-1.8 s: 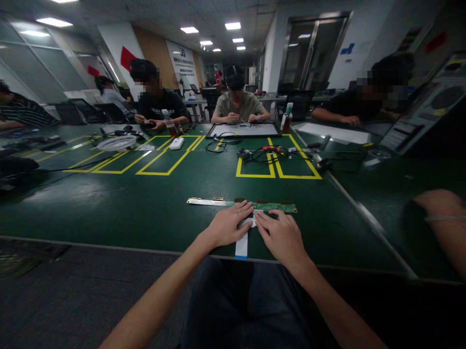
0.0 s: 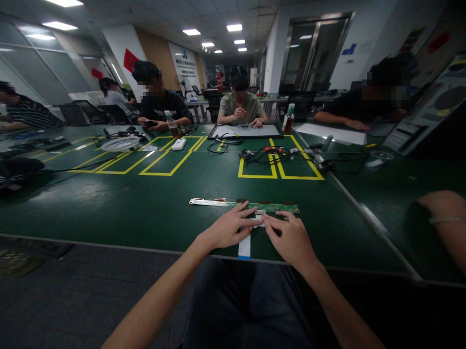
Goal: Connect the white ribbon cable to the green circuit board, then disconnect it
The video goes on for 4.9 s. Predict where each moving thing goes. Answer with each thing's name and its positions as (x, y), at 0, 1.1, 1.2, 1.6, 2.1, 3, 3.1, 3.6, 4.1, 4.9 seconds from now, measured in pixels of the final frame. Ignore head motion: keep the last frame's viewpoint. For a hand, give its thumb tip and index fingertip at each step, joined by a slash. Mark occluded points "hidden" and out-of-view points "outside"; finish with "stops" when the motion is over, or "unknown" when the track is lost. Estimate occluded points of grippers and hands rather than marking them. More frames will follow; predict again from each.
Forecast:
long green circuit board: (245, 206) (120, 206) (101, 211) (96, 216) (93, 218) stops
white ribbon cable: (246, 234) (140, 205) (128, 207) (125, 207) (128, 207) (204, 216) (221, 219) (249, 228) stops
left hand: (250, 229)/(265, 222) (143, 202)/(145, 196) (130, 203)/(132, 198) (123, 203)/(120, 195) (126, 204)/(118, 202) (203, 224)/(211, 209) (220, 230)/(230, 214) (247, 240)/(261, 221) (185, 208)/(183, 193) (130, 205)/(110, 204)
right hand: (268, 223)/(262, 217) (290, 227)/(284, 218) stops

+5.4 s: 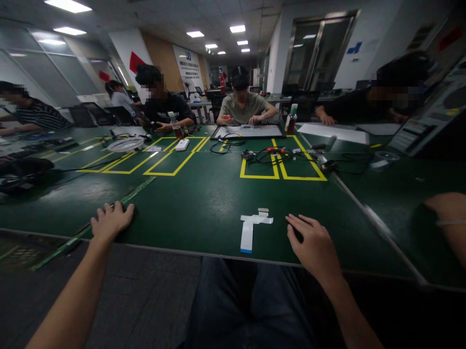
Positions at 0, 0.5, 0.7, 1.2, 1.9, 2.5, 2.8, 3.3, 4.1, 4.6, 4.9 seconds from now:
long green circuit board: (109, 212) (201, 194) (232, 195) (253, 201) stops
left hand: (135, 204)/(119, 204) (213, 199)/(209, 189) (240, 203)/(239, 192) (245, 205)/(247, 196) (249, 215)/(254, 202) (251, 219)/(258, 206) (253, 223)/(262, 207) (253, 222)/(262, 209) (254, 222)/(263, 209) (254, 223)/(265, 211) (253, 225)/(265, 217)
right hand: (290, 227)/(285, 218) (290, 227)/(285, 218) (291, 227)/(285, 217) (290, 227)/(286, 217) (279, 226)/(271, 215) (266, 224)/(261, 213) (266, 223)/(262, 212) (267, 223)/(262, 211) (267, 224)/(262, 211) (267, 223)/(263, 210) (271, 219)/(263, 212)

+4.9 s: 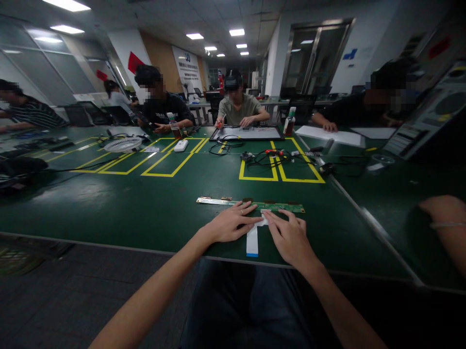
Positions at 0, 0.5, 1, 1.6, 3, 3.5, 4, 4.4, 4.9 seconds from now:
long green circuit board: (250, 205) (251, 204) (250, 204) (223, 196) (89, 218) stops
white ribbon cable: (253, 232) (253, 232) (253, 232) (236, 214) (117, 212) (120, 211) (147, 209) (210, 215) (245, 231)
left hand: (252, 227)/(265, 219) (253, 231)/(268, 220) (254, 230)/(267, 220) (236, 214)/(243, 204) (117, 209)/(117, 202) (118, 208)/(114, 205) (157, 211)/(156, 203) (214, 227)/(222, 211) (251, 251)/(264, 229)
right hand: (270, 221)/(262, 214) (269, 221)/(262, 213) (290, 223)/(286, 212) (298, 227)/(295, 214) stops

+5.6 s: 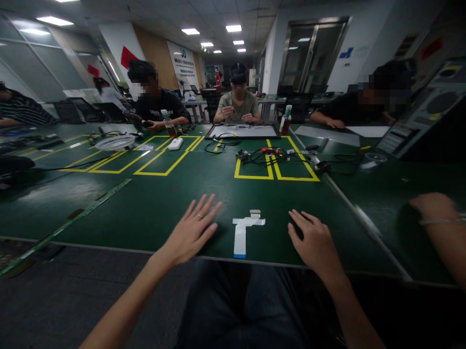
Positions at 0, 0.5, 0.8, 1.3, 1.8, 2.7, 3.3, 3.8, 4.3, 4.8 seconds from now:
long green circuit board: (81, 214) (80, 215) (86, 215) (169, 197) (237, 202) stops
left hand: (215, 227)/(222, 204) (115, 205)/(107, 208) (119, 206)/(111, 211) (186, 203)/(184, 193) (241, 210)/(246, 203) (247, 218)/(251, 206) (248, 223)/(252, 209) (247, 223)/(253, 209) (249, 229)/(254, 208) (250, 227)/(252, 208)
right hand: (292, 225)/(289, 213) (291, 225)/(289, 212) (291, 225)/(289, 213) (291, 225)/(289, 213) (291, 225)/(289, 213) (257, 222)/(252, 212) (260, 222)/(254, 218) (260, 221)/(255, 216) stops

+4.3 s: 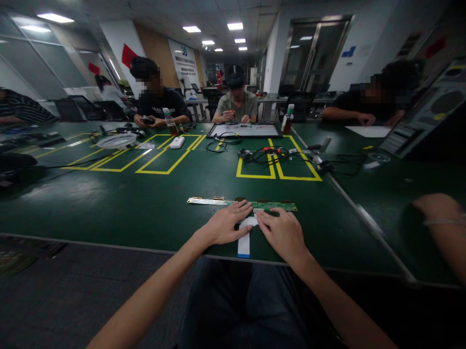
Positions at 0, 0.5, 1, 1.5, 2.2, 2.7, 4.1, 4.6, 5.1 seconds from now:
long green circuit board: (242, 204) (243, 204) (242, 204) (243, 204) (242, 204) (236, 202) (84, 213) stops
white ribbon cable: (245, 232) (245, 232) (245, 232) (246, 232) (245, 232) (243, 229) (113, 211) (113, 211) (141, 210)
left hand: (251, 228)/(256, 208) (252, 226)/(255, 208) (249, 228)/(260, 220) (249, 229)/(260, 220) (249, 227)/(261, 219) (246, 224)/(257, 216) (115, 207)/(115, 201) (115, 205)/(106, 201) unknown
right hand: (262, 219)/(258, 214) (262, 219)/(258, 214) (264, 221)/(257, 212) (266, 222)/(256, 213) (293, 226)/(284, 215) stops

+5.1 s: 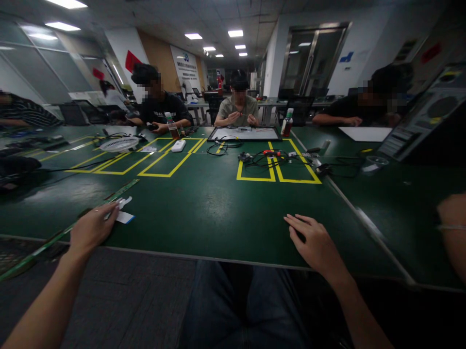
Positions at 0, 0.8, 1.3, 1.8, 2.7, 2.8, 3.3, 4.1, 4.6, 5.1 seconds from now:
long green circuit board: (87, 217) (87, 217) (87, 217) (87, 217) (88, 215) (87, 216) (93, 216) (239, 202) (245, 206) (247, 207)
white ribbon cable: (143, 212) (190, 212) (240, 236) stops
right hand: (292, 228)/(283, 218) (292, 228)/(283, 217) (292, 228)/(284, 217) (292, 228)/(283, 217) (292, 228)/(283, 217) (292, 228)/(283, 217) (292, 228)/(283, 218) (292, 228)/(283, 218) (293, 228)/(282, 219) (256, 231)/(251, 221)

